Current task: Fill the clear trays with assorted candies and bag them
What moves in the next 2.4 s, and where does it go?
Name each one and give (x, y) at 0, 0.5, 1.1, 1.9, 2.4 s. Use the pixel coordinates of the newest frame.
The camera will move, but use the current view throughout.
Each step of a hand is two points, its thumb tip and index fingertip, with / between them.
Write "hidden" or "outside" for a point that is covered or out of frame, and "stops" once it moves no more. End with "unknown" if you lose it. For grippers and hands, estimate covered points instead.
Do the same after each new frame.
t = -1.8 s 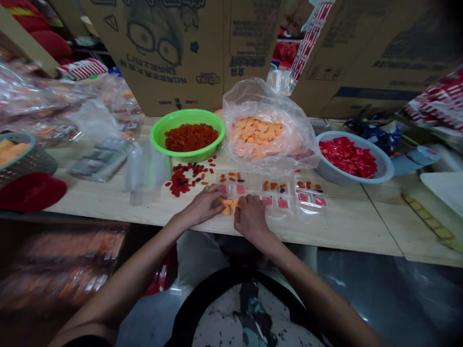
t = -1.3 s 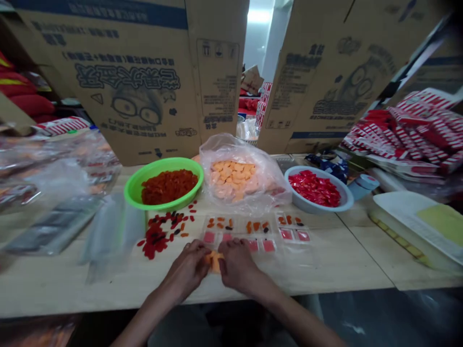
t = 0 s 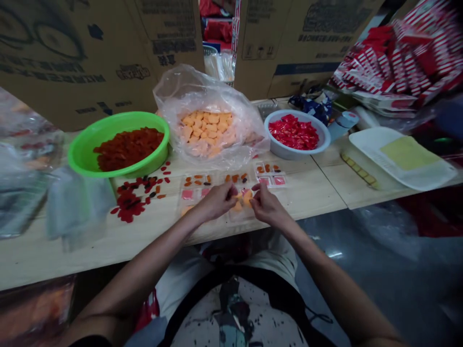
orange candy piece: (237, 202) (236, 212) stops
orange candy piece: (247, 198) (243, 211) (246, 211) (246, 211) hidden
orange candy piece: hidden hidden hidden (223, 139) (277, 197)
orange candy piece: hidden hidden hidden (272, 156) (282, 195)
left hand: (236, 200)/(236, 199) (236, 218)/(236, 223) (187, 132)/(188, 128) (217, 142)/(215, 135) (272, 205)/(276, 207)
right hand: (252, 201)/(251, 191) (255, 220)/(246, 218) (211, 136)/(205, 129) (278, 152)/(271, 150) (288, 201)/(284, 199)

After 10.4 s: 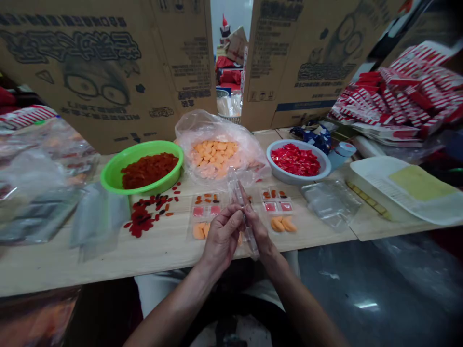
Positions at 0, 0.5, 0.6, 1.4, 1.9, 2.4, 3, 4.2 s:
clear plastic lid: (242, 217) (228, 218) (220, 215) (203, 215) (199, 220) (187, 215) stops
clear plastic lid: (246, 219) (235, 219) (233, 214) (241, 221) (236, 220) (240, 214) stops
left hand: (241, 214)/(242, 211) (231, 213)/(230, 212) (232, 216)/(232, 220) (199, 217)/(188, 202) (217, 208)/(208, 195) (214, 194)/(203, 182) (243, 231)/(243, 207) (354, 199)/(343, 200)
right hand: (243, 207)/(235, 190) (233, 207)/(222, 195) (229, 212)/(222, 192) (253, 231)/(257, 205) (225, 218)/(235, 200) (297, 200)/(305, 187) (322, 217)/(316, 205) (347, 210)/(341, 196)

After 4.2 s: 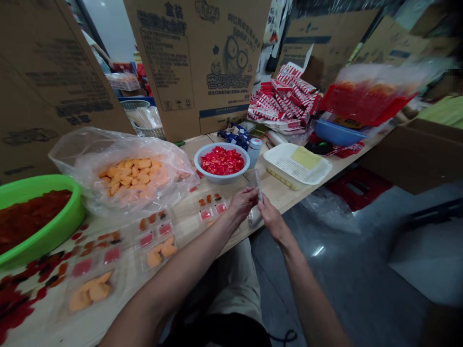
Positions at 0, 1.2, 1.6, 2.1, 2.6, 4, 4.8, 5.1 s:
stack of clear plastic lids: (257, 198) (267, 198) (268, 202) stops
clear plastic lid: (255, 198) (216, 214) (212, 217) (215, 218) (222, 218) stops
left hand: (261, 190)/(258, 192) (215, 209)/(214, 211) (195, 211)/(193, 199) (202, 216)/(206, 208) (199, 249)/(191, 228) outside outside outside
right hand: (258, 201)/(256, 189) (255, 201)/(251, 190) (223, 218)/(221, 205) (215, 217)/(217, 201) (216, 218)/(218, 203) (103, 296)/(94, 285) outside/(7, 322) (12, 329)/(5, 331)

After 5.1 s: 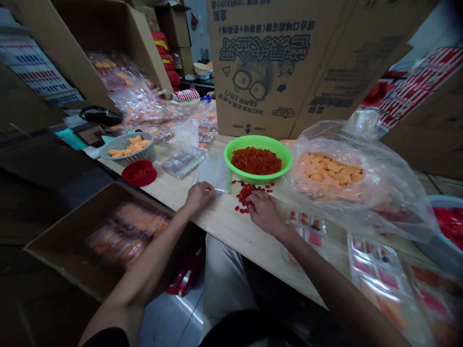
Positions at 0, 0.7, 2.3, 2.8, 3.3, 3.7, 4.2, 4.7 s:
clear compartment candy tray: (305, 236) (305, 236) hidden (421, 309) (376, 308) (338, 281) (310, 261) (307, 257)
orange candy piece: (268, 222) (268, 222) hidden outside outside (327, 299) (312, 288) (298, 278)
orange candy piece: (315, 244) (315, 244) hidden outside outside (357, 307) (323, 292) (318, 286)
clear plastic lid: (305, 236) (305, 236) hidden (421, 309) (376, 308) (338, 281) (310, 261) (307, 257)
small clear plastic bag: (212, 178) (236, 202) (284, 210) (307, 223) (334, 244) (317, 239) (302, 240) (299, 239)
left hand: (212, 192)/(213, 193) (239, 227)/(241, 227) (291, 227)/(294, 225) (300, 226)/(320, 220) (309, 249)/(355, 249) (298, 261)/(337, 254) (318, 322)/(319, 268) (313, 311)/(308, 271)
right hand: (251, 206)/(245, 202) (252, 230)/(247, 225) unknown

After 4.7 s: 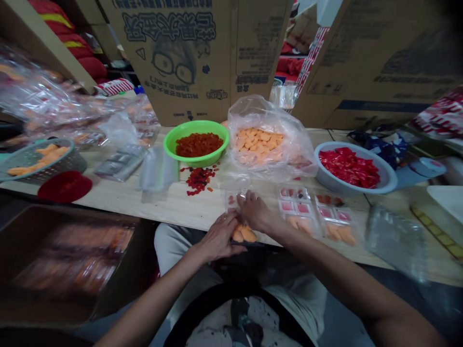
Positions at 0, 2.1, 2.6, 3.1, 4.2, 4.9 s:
clear compartment candy tray: (241, 216) (245, 216) (245, 216) (244, 214) (237, 204) (247, 197)
orange candy piece: (237, 234) (245, 234) (245, 234) (241, 227) hidden (242, 208)
orange candy piece: (248, 233) (254, 222) stops
clear plastic lid: (241, 216) (245, 216) (245, 216) (244, 214) (237, 204) (247, 197)

